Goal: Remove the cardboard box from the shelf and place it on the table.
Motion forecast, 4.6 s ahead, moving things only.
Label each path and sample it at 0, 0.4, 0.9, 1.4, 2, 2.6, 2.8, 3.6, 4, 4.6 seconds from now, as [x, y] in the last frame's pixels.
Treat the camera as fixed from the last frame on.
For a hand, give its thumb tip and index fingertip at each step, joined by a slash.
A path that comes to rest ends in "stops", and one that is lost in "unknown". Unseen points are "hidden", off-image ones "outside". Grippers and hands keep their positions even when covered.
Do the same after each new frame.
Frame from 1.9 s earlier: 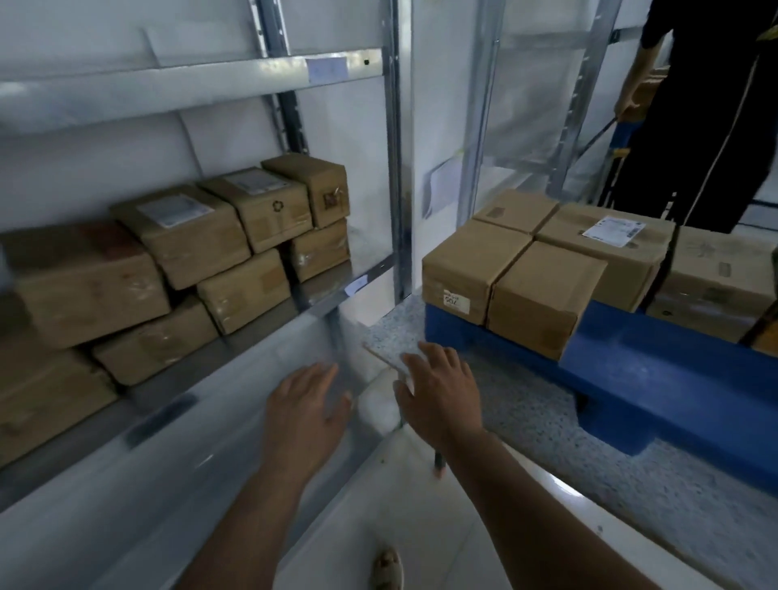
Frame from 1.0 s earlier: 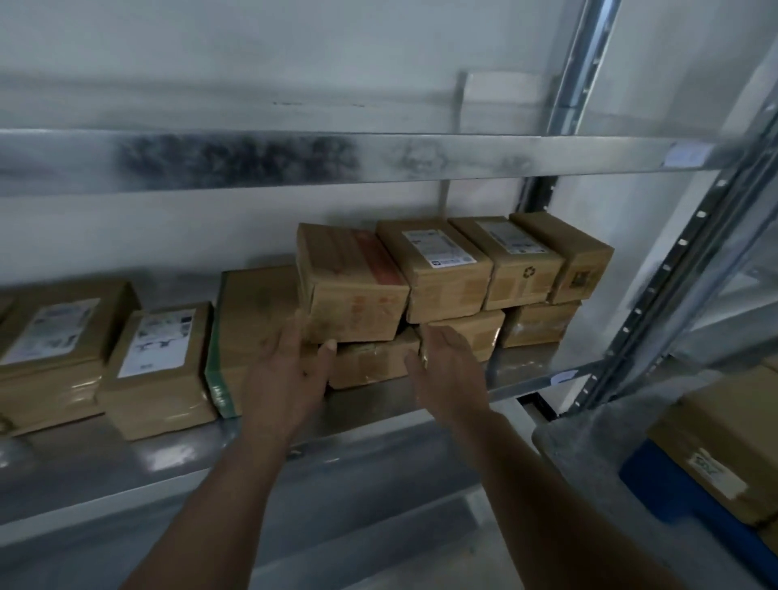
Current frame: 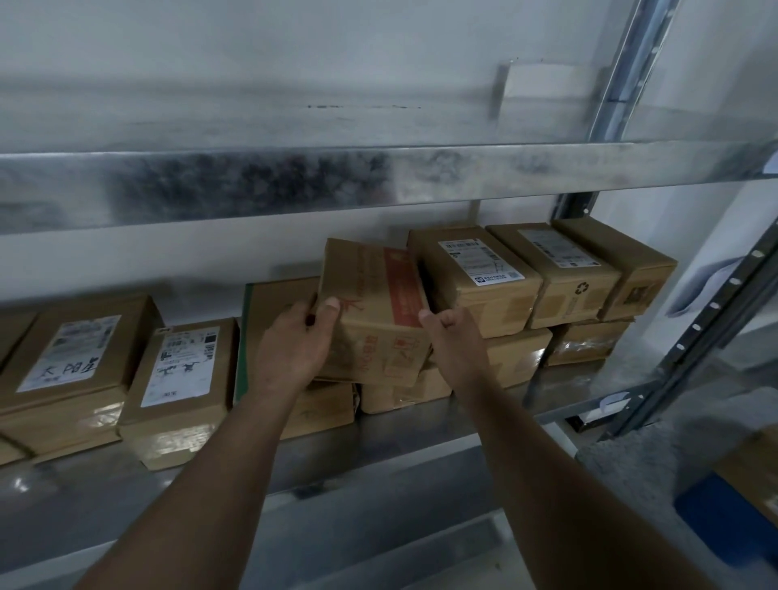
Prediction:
cardboard box with red stripe: [372, 311] [370, 303] [439, 373] [674, 488] outside outside outside outside outside outside
left hand: [334, 293]/[323, 295] [324, 347]/[313, 304] [384, 474]/[374, 393] outside/[602, 506] outside outside outside outside outside outside
right hand: [420, 307]/[425, 328] [422, 343]/[429, 304] [508, 464]/[511, 390] outside/[775, 551] outside unknown

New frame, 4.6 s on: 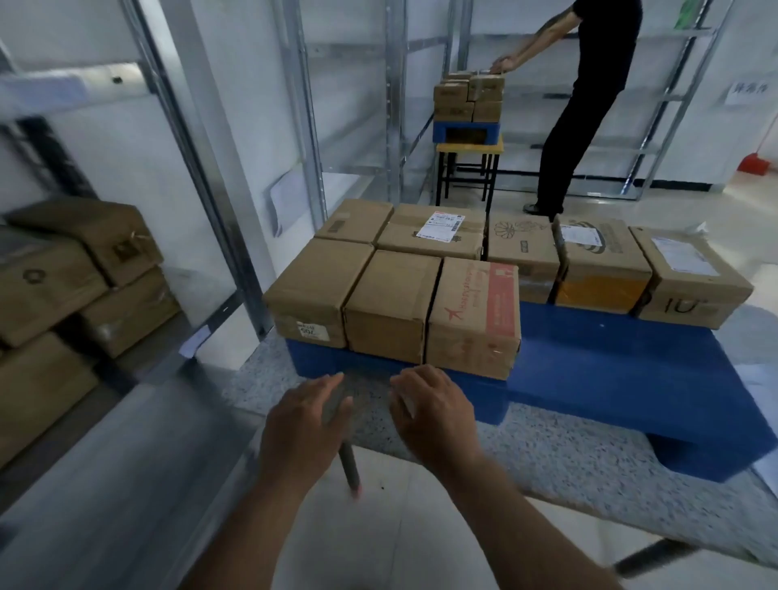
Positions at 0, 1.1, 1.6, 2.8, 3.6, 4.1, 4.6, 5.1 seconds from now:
cardboard box with white shipping label: outside outside outside outside [164, 322] [456, 263] [607, 246] [583, 324]
left hand: [350, 396]/[340, 371] outside outside outside [146, 418]/[85, 367] [421, 345]/[396, 296] [561, 297]/[555, 252] [548, 331]/[534, 299]
right hand: [394, 392]/[394, 397] outside/[26, 433] outside outside [252, 365]/[245, 310] [499, 325]/[505, 267] [631, 297]/[657, 265] [610, 348]/[626, 332]

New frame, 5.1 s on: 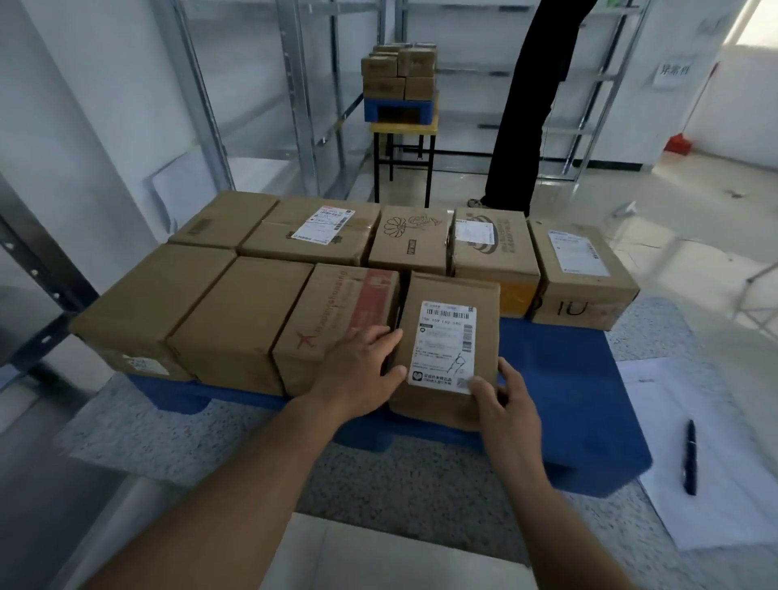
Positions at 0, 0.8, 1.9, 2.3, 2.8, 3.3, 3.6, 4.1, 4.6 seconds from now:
cardboard box with white shipping label: [446, 349] [438, 350] [434, 339] stops
left hand: [407, 360]/[399, 318] [398, 366]/[396, 326] [141, 445]/[129, 417] outside outside outside outside outside outside
right hand: [476, 376]/[500, 352] [471, 366]/[474, 352] [249, 392]/[246, 352] [5, 402]/[10, 357] outside outside outside outside outside

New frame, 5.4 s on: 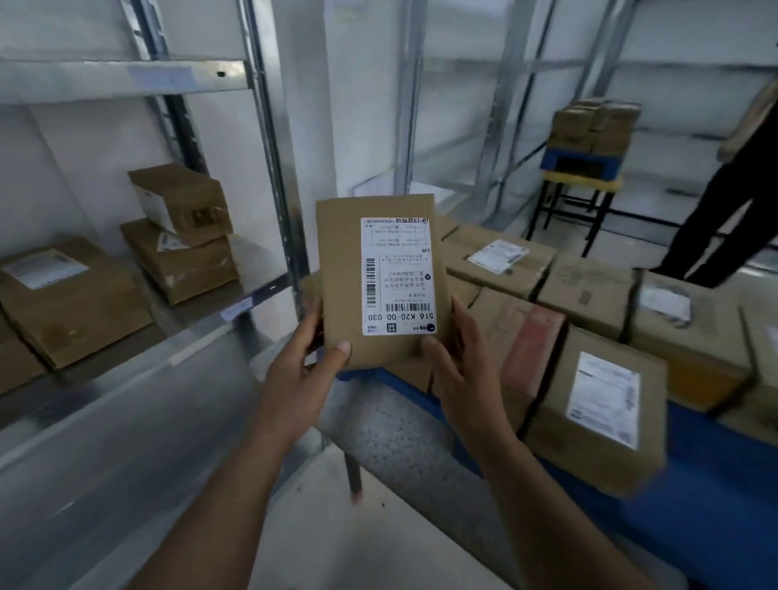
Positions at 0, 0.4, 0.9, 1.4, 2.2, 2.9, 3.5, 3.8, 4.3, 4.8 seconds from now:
labelled cardboard box with recycling mark: [384, 281] [594, 284] outside outside [745, 469] stops
left hand: [343, 336]/[321, 289] [542, 339]/[535, 290] [743, 405]/[721, 348] [748, 467]/[709, 417] [715, 463]/[701, 415] [623, 402]/[596, 363] [452, 378]/[421, 352] [329, 324]/[314, 312] [159, 246]/[152, 239] [160, 187]/[150, 192]
right hand: [424, 335]/[444, 293] [638, 355]/[674, 322] outside outside outside [660, 410]/[670, 372] [486, 362]/[481, 344] [367, 315]/[370, 316] [210, 244]/[217, 222] [204, 176]/[222, 175]

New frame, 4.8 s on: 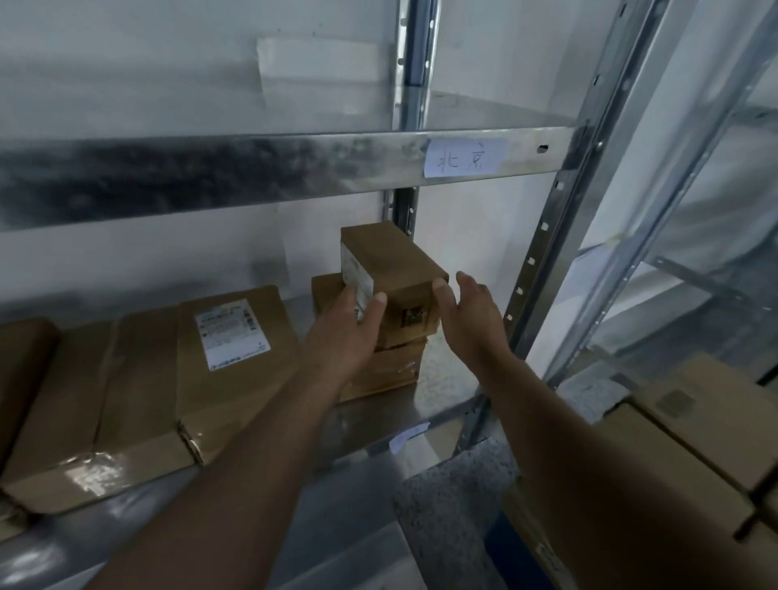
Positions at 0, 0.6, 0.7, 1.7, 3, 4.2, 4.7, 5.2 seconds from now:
narrow cardboard box: [394, 281] [393, 287] [396, 300] outside hidden hidden hidden hidden
left hand: [382, 287]/[363, 276] [384, 303]/[376, 297] [380, 329]/[374, 312] unknown
right hand: [439, 276]/[455, 267] [430, 302]/[430, 290] [431, 330]/[432, 312] unknown

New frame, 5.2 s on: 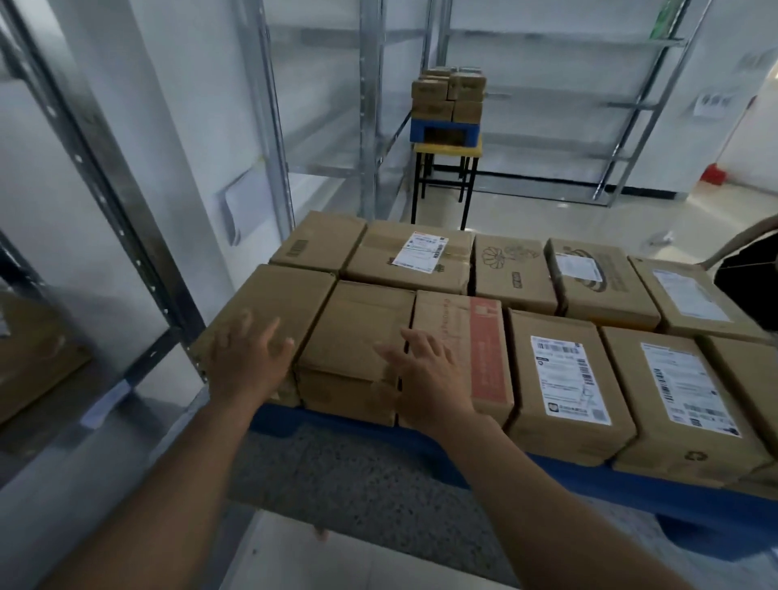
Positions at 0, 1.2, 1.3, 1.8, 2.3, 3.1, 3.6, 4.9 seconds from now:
left hand: [288, 334]/[275, 311] [144, 528]/[108, 507] outside/[44, 577] unknown
right hand: [376, 377]/[373, 335] [211, 471]/[206, 452] [166, 520]/[162, 495] outside unknown

